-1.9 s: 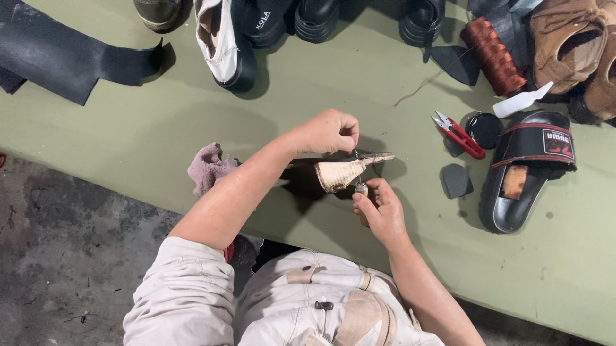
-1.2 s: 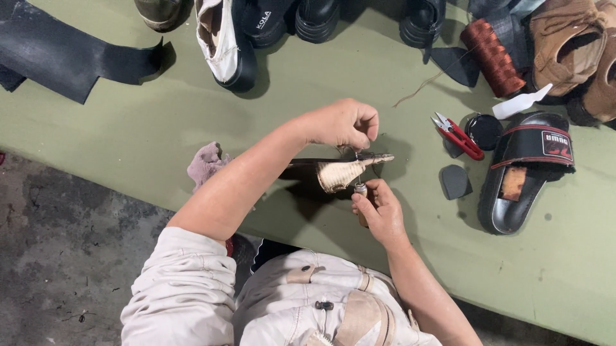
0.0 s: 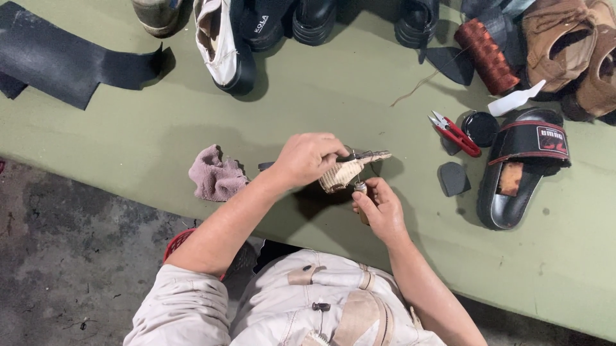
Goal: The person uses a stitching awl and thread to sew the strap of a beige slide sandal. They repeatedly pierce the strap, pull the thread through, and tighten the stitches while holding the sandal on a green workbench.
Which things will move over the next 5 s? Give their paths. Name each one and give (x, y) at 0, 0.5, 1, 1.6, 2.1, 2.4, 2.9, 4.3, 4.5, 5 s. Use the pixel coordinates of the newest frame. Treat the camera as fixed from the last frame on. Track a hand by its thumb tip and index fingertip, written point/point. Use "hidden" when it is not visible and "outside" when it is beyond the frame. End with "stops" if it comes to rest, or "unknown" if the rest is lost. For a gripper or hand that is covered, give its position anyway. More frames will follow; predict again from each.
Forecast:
beige and brown slide sandal: (333, 170) (326, 164) (325, 165) (327, 159) (326, 159) (326, 160) (326, 160) (325, 161) (328, 163) (329, 164)
wooden-handled stitching awl: (360, 189) (359, 178) (361, 177) (362, 175) (362, 175) (363, 178) (363, 178) (361, 180) stops
left hand: (334, 152)/(344, 157) (349, 171)/(342, 154) (343, 158)/(342, 150) (346, 152)/(343, 140) (347, 153)/(341, 141) (351, 158)/(340, 142) (350, 156)/(343, 143) (350, 164)/(342, 144) (347, 156)/(342, 150) (343, 145)/(340, 144)
right hand: (357, 195)/(362, 187) (362, 175)/(359, 170) (353, 164)/(360, 163) (348, 179)/(368, 166) (358, 181)/(363, 175) (358, 181)/(363, 178) (367, 177)/(357, 189) (362, 186)/(360, 179) (355, 191)/(364, 181) (356, 188)/(359, 178)

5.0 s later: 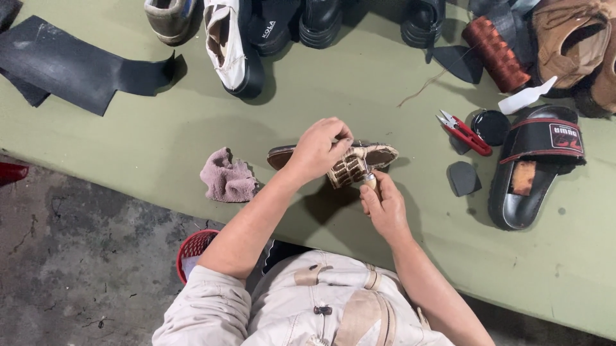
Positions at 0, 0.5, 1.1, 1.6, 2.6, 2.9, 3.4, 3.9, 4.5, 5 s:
wooden-handled stitching awl: (370, 181) (367, 183) (359, 199) stops
brown stitching thread: (353, 143) (357, 143) (355, 150) (354, 152) (361, 149) (359, 147) (357, 149) (352, 152) (355, 150) (356, 157)
left hand: (350, 143)/(347, 141) (352, 139)/(350, 140) (349, 153)/(349, 154) (344, 149)/(341, 149) (360, 141)/(356, 145) (363, 141)/(358, 143) (355, 145)/(348, 145) (345, 151)/(342, 149) (348, 143)/(346, 144) (346, 160)/(346, 159)
right hand: (364, 185)/(367, 175) (367, 183)/(363, 180) (360, 156)/(360, 155) (363, 156)/(366, 158) (370, 156)/(372, 158) stops

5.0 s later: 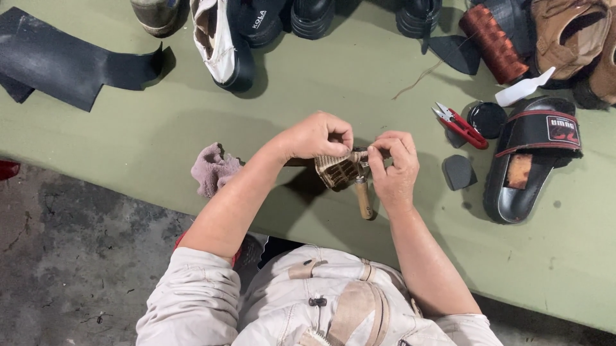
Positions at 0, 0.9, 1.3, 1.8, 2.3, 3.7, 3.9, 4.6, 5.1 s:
wooden-handled stitching awl: (362, 189) (362, 189) (362, 189) (362, 189) (362, 189) (362, 189) (362, 189) (369, 175) (364, 172)
left hand: (347, 153)/(347, 152) (357, 142)/(358, 143) (341, 147)/(345, 150) (343, 146)/(352, 145) (344, 151)/(363, 145) (348, 174)/(345, 166) (341, 195)/(342, 166) (342, 164)/(346, 155) (343, 166)/(348, 156)
right hand: (372, 145)/(374, 148) (372, 146)/(374, 149) (373, 146)/(375, 149) (371, 143)/(373, 145) (372, 142)/(372, 144) (360, 157)/(364, 160) (360, 155)/(363, 160) (365, 169)/(365, 174) (358, 166)/(362, 164)

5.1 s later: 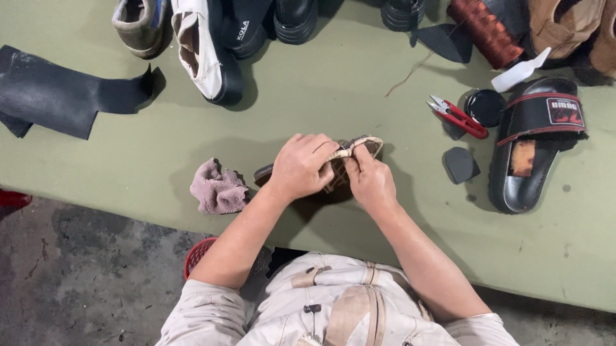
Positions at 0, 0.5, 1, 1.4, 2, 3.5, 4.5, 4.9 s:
beige and brown slide sandal: (321, 167) (319, 163) (319, 160) (319, 155) (316, 154) (321, 158) (315, 160) (313, 160)
wooden-handled stitching awl: (350, 168) (345, 165) (343, 184) (338, 179) (341, 184) (371, 133) stops
brown stitching thread: hidden hidden hidden hidden (342, 140) (350, 133) (356, 130) (378, 127)
left hand: (330, 163)/(335, 152) (339, 147)/(327, 134) (335, 145)/(330, 135) (337, 145)/(329, 134) (331, 143)/(324, 128) (336, 147)/(330, 131) (338, 143)/(336, 134) (340, 143)/(337, 137)
right hand: (348, 162)/(352, 159) (346, 166)/(355, 158) (350, 158)/(349, 162) (346, 166)/(348, 162) (358, 177)/(362, 169) (360, 133)/(355, 134) (383, 117)/(377, 125) (399, 106)/(399, 105)

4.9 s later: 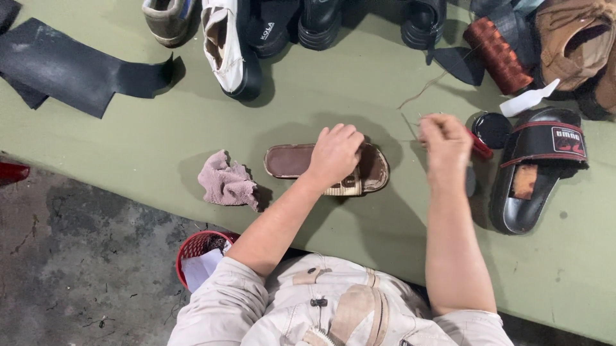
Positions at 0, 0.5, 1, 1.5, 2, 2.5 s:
brown stitching thread: (399, 139) (376, 139) stops
right hand: (421, 121)/(422, 121) (379, 149)/(379, 145) stops

